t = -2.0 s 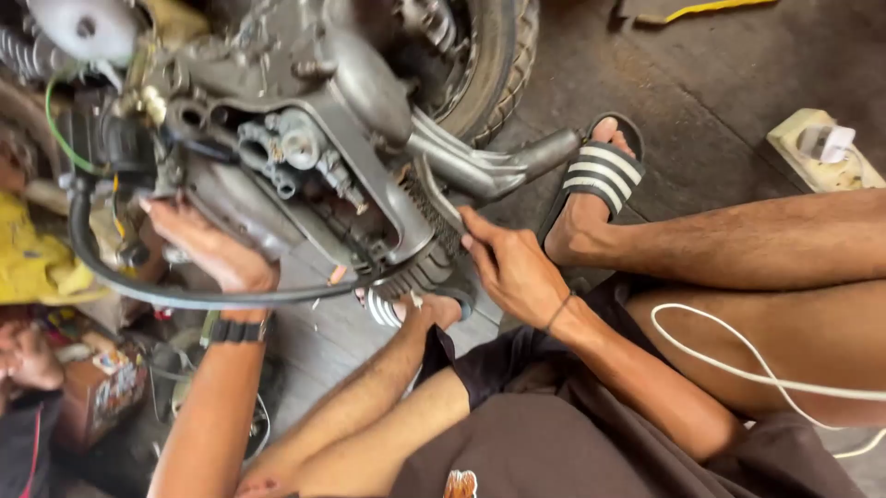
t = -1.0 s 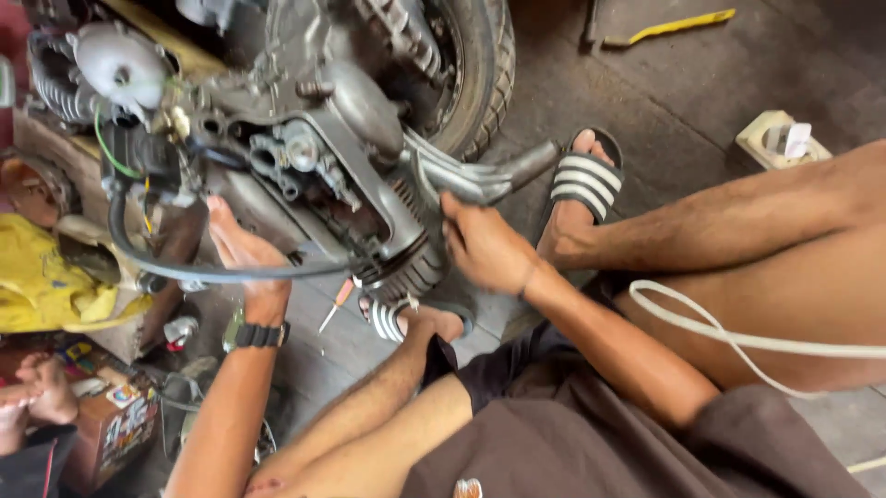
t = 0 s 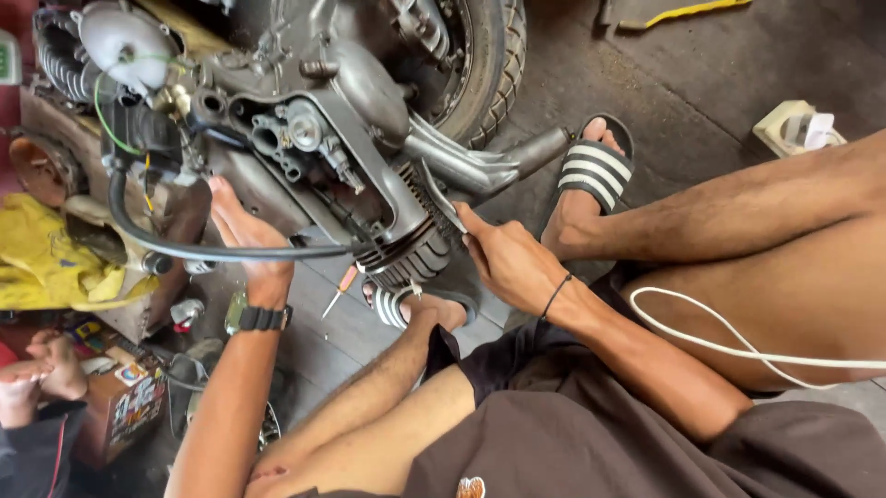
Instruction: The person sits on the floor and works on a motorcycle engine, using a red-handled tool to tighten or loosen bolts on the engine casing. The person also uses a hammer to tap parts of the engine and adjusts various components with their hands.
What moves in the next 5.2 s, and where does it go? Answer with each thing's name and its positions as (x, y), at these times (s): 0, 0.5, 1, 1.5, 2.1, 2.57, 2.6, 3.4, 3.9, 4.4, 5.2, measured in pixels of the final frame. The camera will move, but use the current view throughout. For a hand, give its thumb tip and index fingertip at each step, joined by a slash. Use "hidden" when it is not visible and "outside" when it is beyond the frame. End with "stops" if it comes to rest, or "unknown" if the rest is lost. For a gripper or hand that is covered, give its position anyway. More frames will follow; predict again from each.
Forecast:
red-handled wire brush: (448, 210) (468, 203) (444, 188) (439, 196) (444, 189) (447, 177) (446, 175) (435, 168) (442, 171) (435, 198) (448, 179)
scooter engine with attached wheel: (324, 130) (337, 137) (331, 137) (323, 143) (327, 130) (324, 116) (324, 115) (320, 86) (323, 102) (320, 104) (323, 121)
left hand: (225, 182)/(223, 174) (251, 186)/(234, 178) (250, 204)/(234, 187) (216, 200)/(221, 197) (232, 192)/(225, 185) (226, 172)/(222, 162) (226, 170)/(225, 162) (245, 173)/(256, 153) (238, 178)/(263, 197) (257, 190)/(205, 173) (304, 195)/(207, 177)
right hand: (474, 236)/(462, 206) (486, 232)/(477, 205) (466, 225)/(455, 188) (461, 226)/(445, 193) (467, 215)/(454, 182) (464, 198)/(450, 168) (466, 197)/(452, 169) (458, 199)/(446, 172) (464, 197)/(451, 168) (449, 218)/(434, 184) (466, 201)/(454, 174)

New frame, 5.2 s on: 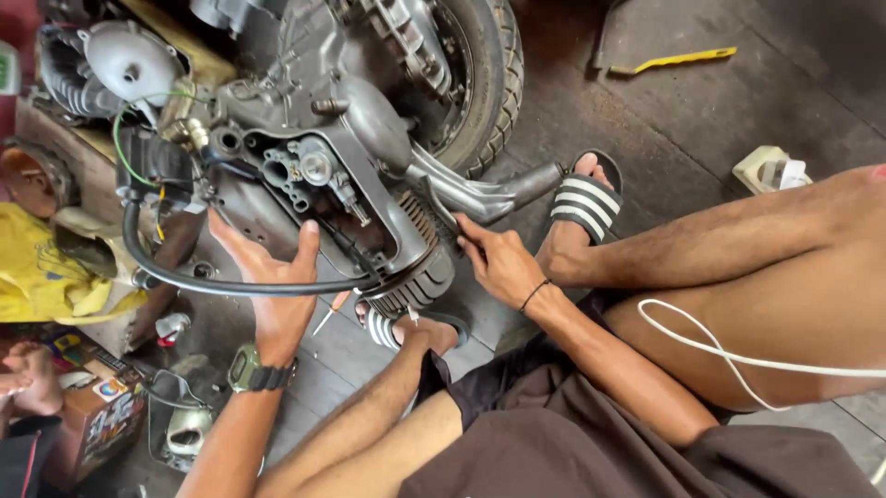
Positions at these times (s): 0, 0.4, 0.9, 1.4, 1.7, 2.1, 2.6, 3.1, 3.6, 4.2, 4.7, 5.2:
red-handled wire brush: (448, 219) (447, 222) (470, 202) (458, 283) (453, 300) (447, 287) (449, 264) (461, 281) (479, 230) (454, 245) (443, 271) (441, 297)
scooter engine with attached wheel: (335, 158) (336, 156) (335, 149) (340, 154) (341, 174) (324, 191) (334, 192) (339, 189) (333, 171) (334, 167) (333, 176) (335, 163)
left hand: (310, 226)/(218, 203) (308, 221)/(216, 194) (306, 210)/(212, 186) (323, 216)/(228, 197) (335, 228)/(238, 215) (319, 239)/(238, 220) (332, 237)/(234, 227) (344, 234)/(242, 224) (337, 227)/(237, 215) stops
right hand: (465, 240)/(455, 214) (464, 243)/(455, 215) (483, 225)/(477, 204) (480, 368)/(450, 288) (471, 312)/(442, 294) (462, 299)/(443, 278) (451, 266)/(448, 256) (455, 279)/(456, 273) (480, 229)/(492, 218) (453, 245)/(461, 238) (439, 273)/(440, 267) (436, 314)/(434, 320)

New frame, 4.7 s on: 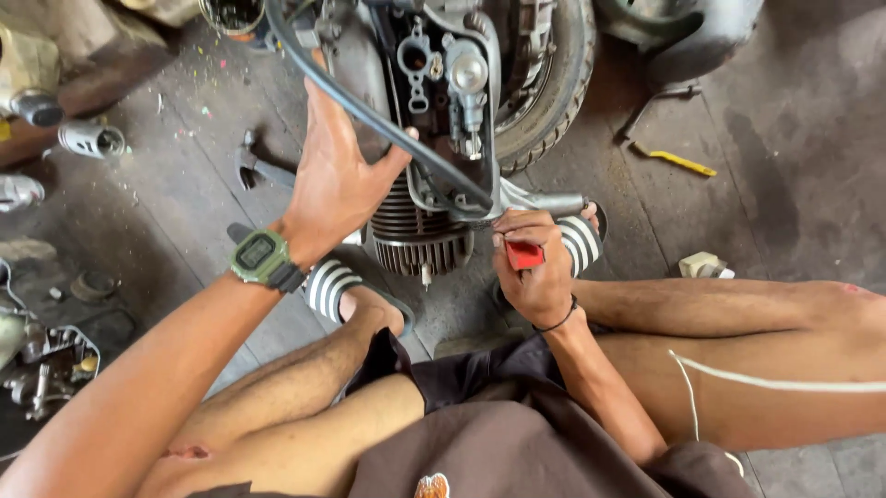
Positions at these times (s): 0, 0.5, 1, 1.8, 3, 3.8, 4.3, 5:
red-handled wire brush: (507, 238) (494, 262) (532, 223) (544, 210) (528, 247) (533, 251) (533, 255) (516, 253)
right hand: (494, 238)/(513, 233) (471, 275)/(485, 281) (524, 222)/(546, 225) (541, 203)/(569, 206) (512, 244)/(540, 250) (515, 251)/(544, 258) (514, 251)/(543, 257) (490, 256)/(514, 257)

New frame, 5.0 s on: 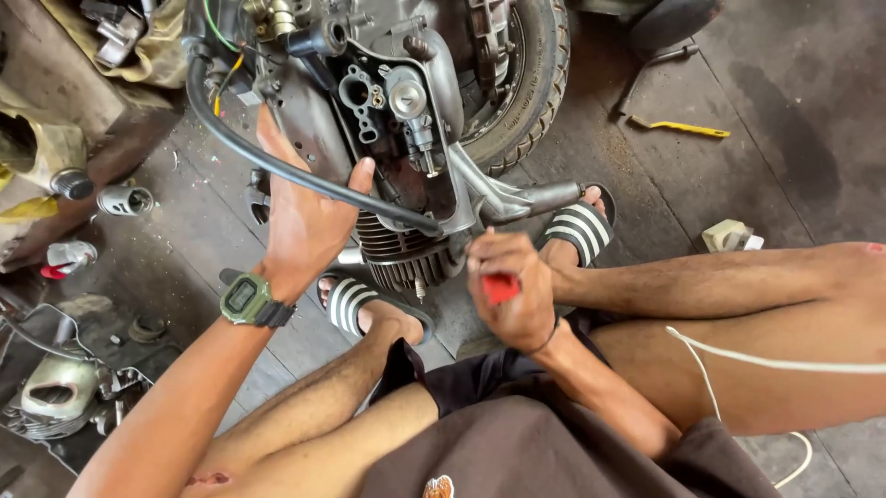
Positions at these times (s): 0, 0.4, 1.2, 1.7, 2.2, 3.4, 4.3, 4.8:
red-handled wire brush: (490, 257) (504, 231) (519, 225) (587, 188) (658, 168) (521, 214) (499, 229) (497, 223)
scooter engine with attached wheel: (401, 102) (406, 107) (411, 106) (406, 95) (403, 82) (409, 97) (392, 97) (403, 91)
left hand: (366, 165)/(271, 106) (371, 168)/(271, 109) (372, 165)/(275, 102) (370, 160)/(272, 94) (360, 158)/(260, 89) (376, 157)/(278, 95) (369, 171)/(270, 101) (375, 161)/(280, 99)
right hand: (467, 263)/(487, 262) (504, 227)/(527, 224) (517, 215)/(546, 213) (608, 182)/(642, 193) (689, 167)/(728, 164) (514, 208)/(541, 210) (502, 220)/(522, 227) (494, 213)/(507, 226)

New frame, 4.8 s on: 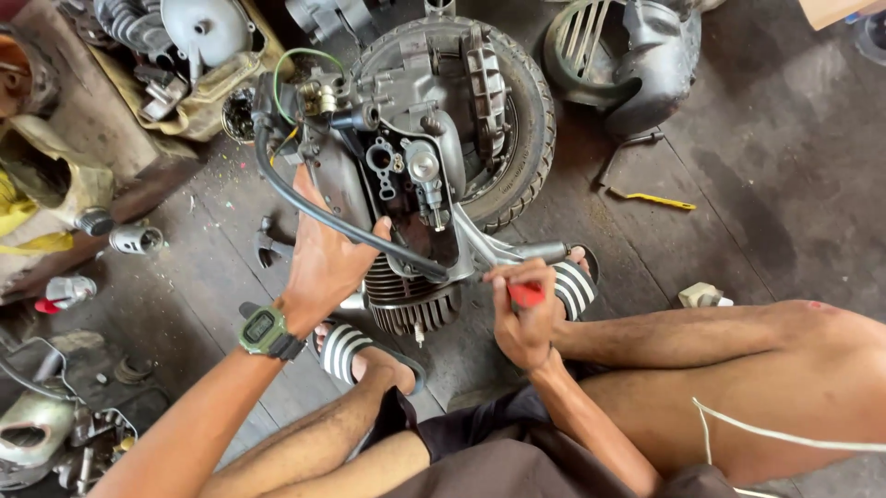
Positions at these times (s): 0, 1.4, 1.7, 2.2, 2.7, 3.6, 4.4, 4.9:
red-handled wire brush: (501, 282) (542, 224) (544, 225) (541, 246) (523, 268) (577, 149) (538, 86) (550, 133)
scooter engine with attached wheel: (418, 160) (407, 155) (410, 158) (404, 157) (395, 156) (399, 157) (429, 170) (421, 178)
left hand: (389, 221)/(305, 163) (374, 211)/(291, 145) (376, 216)/(296, 152) (358, 201)/(283, 129) (333, 206)/(273, 130) (351, 236)/(291, 181) (377, 339)/(330, 258) (326, 330)/(300, 238)
right hand: (498, 273)/(510, 286) (584, 208)/(572, 220) (578, 200)/(557, 214) (578, 230)/(552, 239) (567, 271)/(541, 270) (587, 95)/(583, 107) (528, 99)/(545, 103) (531, 140)/(554, 144)

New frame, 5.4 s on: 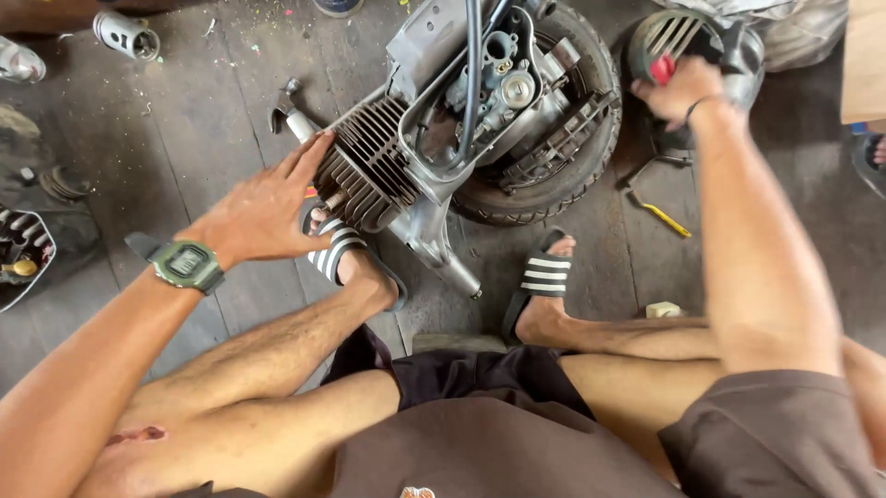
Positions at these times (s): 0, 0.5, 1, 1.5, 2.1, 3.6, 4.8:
red-handled wire brush: (659, 80) (591, 136) (599, 156) (603, 164) (606, 171) (715, 214) (418, 208)
scooter engine with attached wheel: (487, 105) (497, 133) (505, 128) (495, 134) (494, 139) (516, 92) (529, 113)
left hand: (331, 234)/(324, 131) (382, 252)/(345, 145) (384, 247)/(352, 143) (392, 260)/(352, 153) (392, 257)/(320, 170) (346, 174)/(308, 77) (401, 192)/(345, 90)
right hand: (638, 95)/(663, 106) (592, 166)/(589, 131) (625, 151)/(596, 126) (620, 155)/(596, 124) (618, 164)/(593, 138) (761, 191)/(721, 179) (436, 249)/(447, 229)

